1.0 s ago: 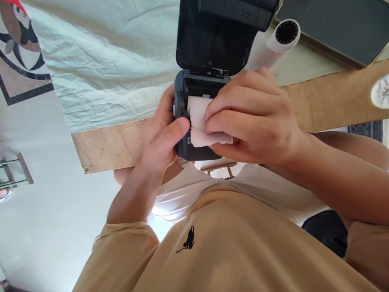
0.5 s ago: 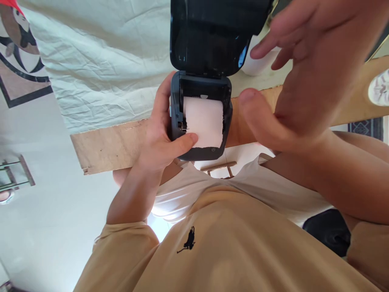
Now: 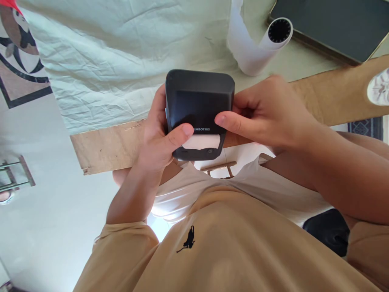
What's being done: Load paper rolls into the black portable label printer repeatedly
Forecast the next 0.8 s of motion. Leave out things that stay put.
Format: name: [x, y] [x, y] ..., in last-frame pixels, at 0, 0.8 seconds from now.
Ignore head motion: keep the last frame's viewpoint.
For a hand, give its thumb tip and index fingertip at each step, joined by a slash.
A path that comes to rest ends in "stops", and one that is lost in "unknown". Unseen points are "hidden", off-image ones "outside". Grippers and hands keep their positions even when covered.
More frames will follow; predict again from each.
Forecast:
right hand: [205, 116]/[229, 121] [197, 120]/[213, 94]

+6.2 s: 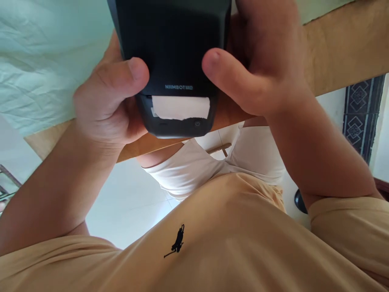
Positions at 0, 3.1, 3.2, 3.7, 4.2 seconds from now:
black portable label printer: [175, 65] [184, 61] [184, 61] [188, 61] [188, 62]
left hand: [140, 58]/outside [151, 47]/[191, 57] [151, 46]/[190, 56] [147, 40]/[188, 55] [151, 40]/[190, 56]

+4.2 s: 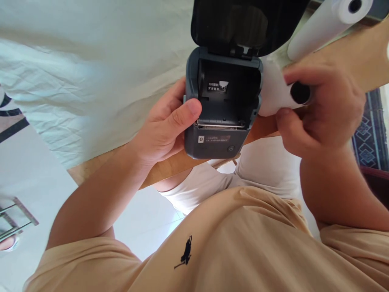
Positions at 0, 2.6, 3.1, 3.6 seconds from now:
black portable label printer: [223, 92] [225, 94] [228, 100] [229, 99]
thin white paper roll with wide black core: [291, 96] [226, 110] hidden hidden
left hand: [202, 82]/[219, 86] [219, 131]/[211, 50] [223, 138]/[193, 33] [215, 117]/[217, 81]

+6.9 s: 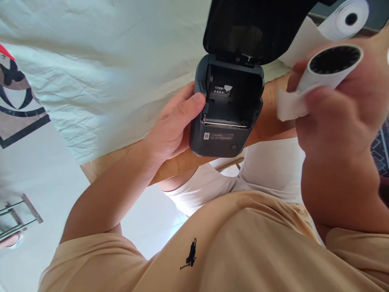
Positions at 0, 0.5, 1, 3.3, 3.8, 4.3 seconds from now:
black portable label printer: [227, 93] [228, 92] [229, 92] [224, 95] [230, 94] [232, 104]
thick white paper roll with small core: [342, 23] [342, 23] [331, 38] [231, 89] [231, 111] hidden
left hand: [210, 82]/[220, 90] [200, 80]/[220, 87] [214, 82]/[224, 89] [210, 77]/[211, 99] [213, 130]/[200, 58] [213, 134]/[203, 60]

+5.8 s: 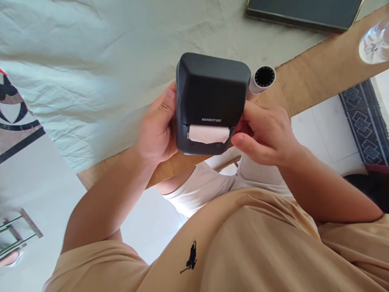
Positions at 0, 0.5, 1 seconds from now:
thick white paper roll with small core: hidden [211, 126] [214, 106]

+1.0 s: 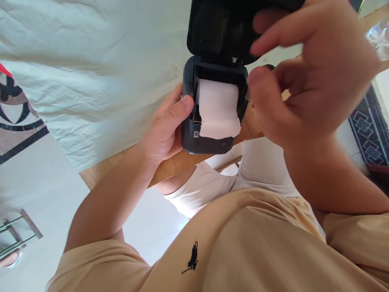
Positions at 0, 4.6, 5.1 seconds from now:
thick white paper roll with small core: [218, 104] [297, 36] [297, 36]
thin white paper roll with wide black core: hidden [216, 99] [220, 111]
left hand: [192, 80]/[208, 90] [202, 64]/[202, 61] [206, 127]/[203, 68]
right hand: [255, 68]/[237, 65] [227, 106]/[217, 105] unknown

